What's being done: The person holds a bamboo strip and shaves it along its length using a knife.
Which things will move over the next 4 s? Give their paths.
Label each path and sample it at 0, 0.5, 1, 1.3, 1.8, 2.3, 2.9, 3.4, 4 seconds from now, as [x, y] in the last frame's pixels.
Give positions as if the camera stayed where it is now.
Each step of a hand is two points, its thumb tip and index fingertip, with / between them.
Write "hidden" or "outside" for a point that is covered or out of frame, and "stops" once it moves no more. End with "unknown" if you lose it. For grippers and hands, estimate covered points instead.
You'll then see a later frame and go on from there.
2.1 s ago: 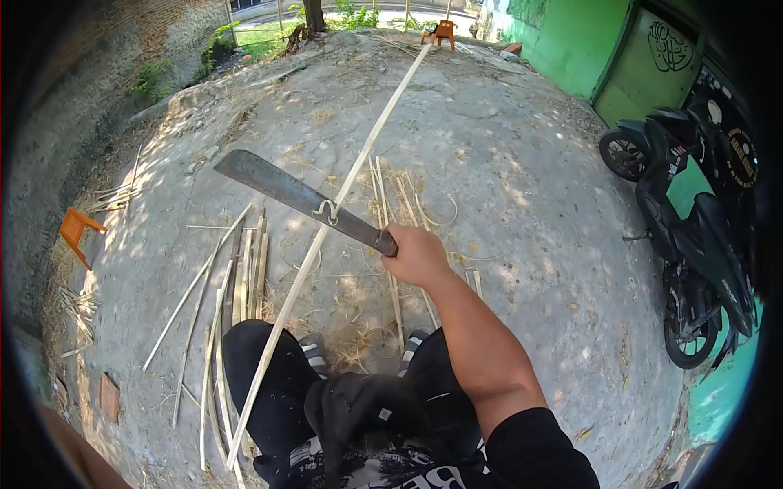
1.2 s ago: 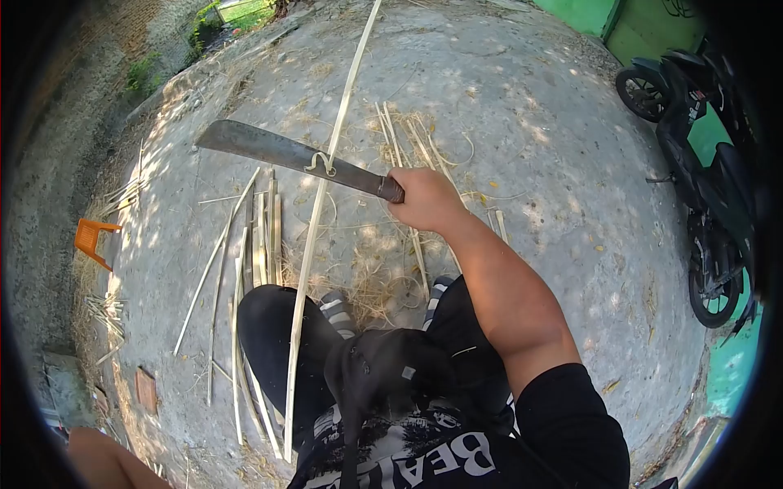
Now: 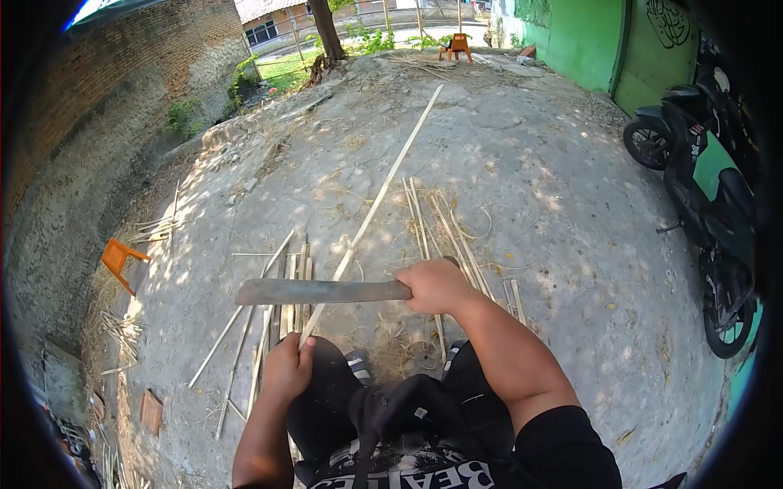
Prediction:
machete: [330, 291] [346, 244] [335, 306] [332, 245] [328, 290] [334, 249] [342, 245] [343, 255] [318, 304]
long bamboo strip: [365, 225] [368, 229] [372, 222] [355, 225] [364, 245] [357, 237] [344, 244] [349, 260] [349, 255]
left hand: [312, 341]/[300, 352] [312, 341]/[302, 352] [308, 339]/[298, 349] [299, 347]/[289, 361] [305, 362]/[297, 375] [309, 353]/[299, 368] [296, 358]/[290, 373] [283, 377]/[279, 392] [295, 368]/[292, 381]
right hand: [413, 298]/[411, 290] [422, 279]/[423, 272] [408, 291]/[406, 283] [406, 288]/[409, 279] [407, 290]/[403, 282] [407, 290]/[406, 283] [410, 286]/[411, 282] [418, 280]/[416, 274] [395, 317]/[389, 309]

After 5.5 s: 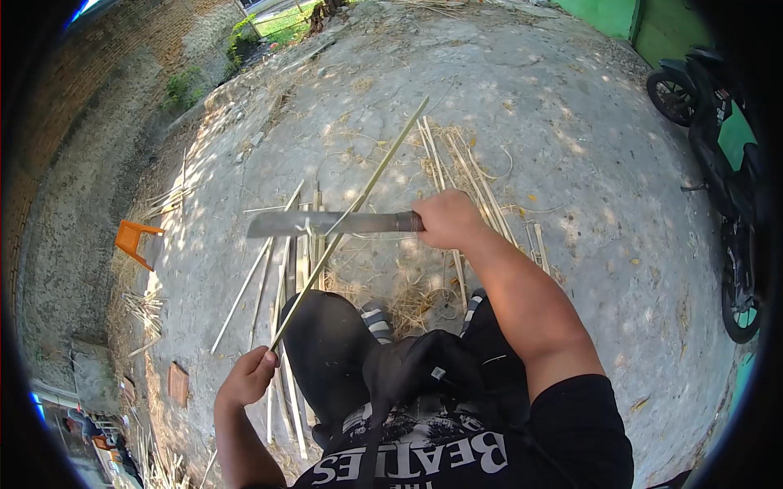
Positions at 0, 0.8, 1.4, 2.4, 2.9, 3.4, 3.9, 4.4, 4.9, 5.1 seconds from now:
machete: [340, 222] [382, 151] [312, 248] [321, 235] [419, 125] [311, 281] [330, 233] [327, 231] [354, 196] [338, 201]
long bamboo strip: [344, 229] [323, 235] [322, 191] [342, 197] [285, 215] [342, 189] [357, 216] [347, 217] [337, 234] [331, 230]
left hand: [277, 351]/[278, 367] [252, 372]/[252, 385] [270, 339]/[271, 354] [290, 342]/[283, 353] [250, 369]/[250, 381] [282, 346]/[279, 356] [294, 358]/[291, 370] [283, 369]/[282, 382] [273, 377]/[271, 387] [296, 394]/[281, 390]
right hand: [424, 231]/[426, 223] [444, 202]/[448, 197] [402, 251]/[403, 238] [405, 251]/[406, 241] [453, 194]/[458, 194] [393, 264]/[393, 251] [415, 243]/[413, 235] [413, 243]/[415, 234] [435, 222]/[436, 215] [427, 229]/[425, 219]

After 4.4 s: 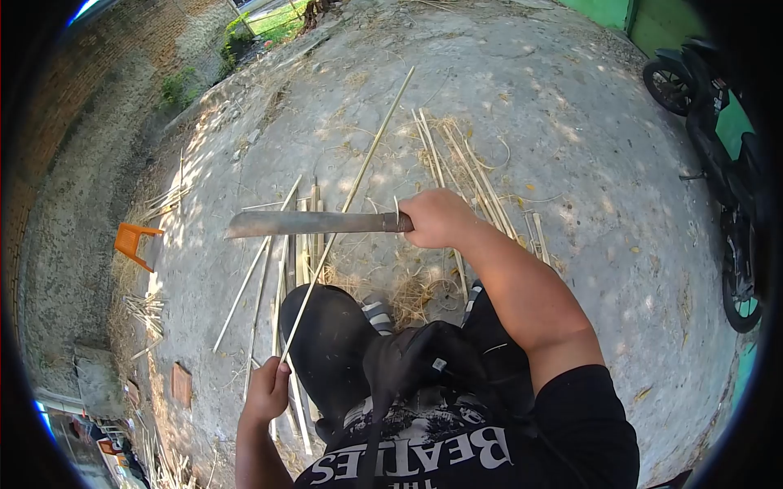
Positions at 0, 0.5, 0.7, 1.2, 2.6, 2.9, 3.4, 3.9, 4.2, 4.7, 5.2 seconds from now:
machete: [325, 222] [352, 188] [335, 193] [334, 245] [329, 215] [332, 240] [336, 271] [330, 296] [335, 229] [345, 232] [345, 217]
long bamboo strip: [345, 209] [335, 226] [329, 222] [338, 218] [317, 231] [343, 226] [346, 227] [344, 226] [334, 222] [344, 241] [345, 241]
left hand: [285, 363]/[284, 377] [275, 372]/[273, 382] [298, 388]/[283, 385] [295, 366]/[296, 377] [254, 382]/[253, 398] [271, 371]/[267, 384] [295, 375]/[291, 383] [297, 370]/[293, 379] [299, 367]/[295, 374] [292, 374]/[288, 382] [289, 382]/[287, 391]
right hand: [412, 233]/[413, 223] [433, 211]/[434, 205] [425, 218]/[423, 209] [415, 242]/[412, 232] [416, 236]/[416, 228] [419, 237]/[417, 230] [416, 254]/[415, 248] [404, 270]/[401, 263] [418, 242]/[417, 234] [424, 232]/[423, 226] [424, 226]/[425, 220]

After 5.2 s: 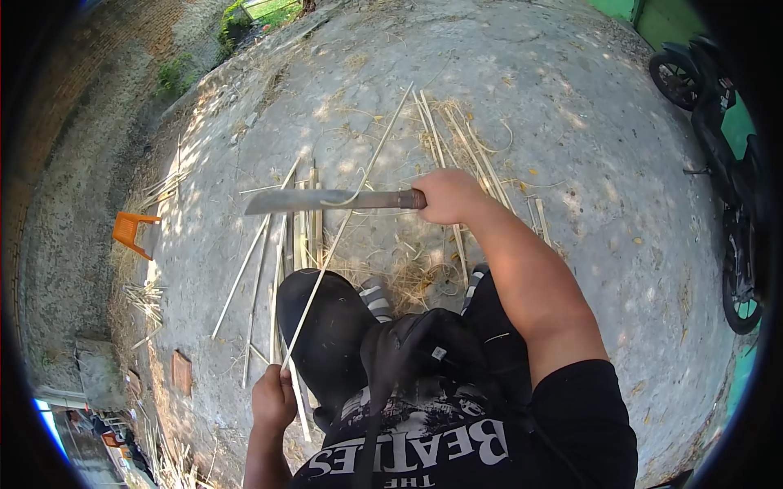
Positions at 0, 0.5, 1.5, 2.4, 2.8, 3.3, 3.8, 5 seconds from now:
machete: [343, 199] [332, 260] [324, 251] [354, 154] [336, 233] [362, 142] [397, 123] [375, 132]
long bamboo strip: [343, 225] [342, 220] [336, 194] [318, 222] [331, 209] [336, 223] [316, 233] [343, 226]
left hand: [286, 371]/[283, 380] [276, 371]/[275, 379] [274, 349]/[277, 362] [261, 370]/[264, 386] [255, 359]/[255, 375] [259, 372]/[262, 388] [228, 382]/[229, 397] [251, 377]/[245, 396]
right hand: [425, 209]/[425, 203] [414, 230]/[411, 224] [414, 235]/[410, 228] [425, 196]/[429, 189] [426, 212]/[424, 205] [435, 199]/[435, 191] [465, 175]/[465, 170] [456, 180]/[455, 175]

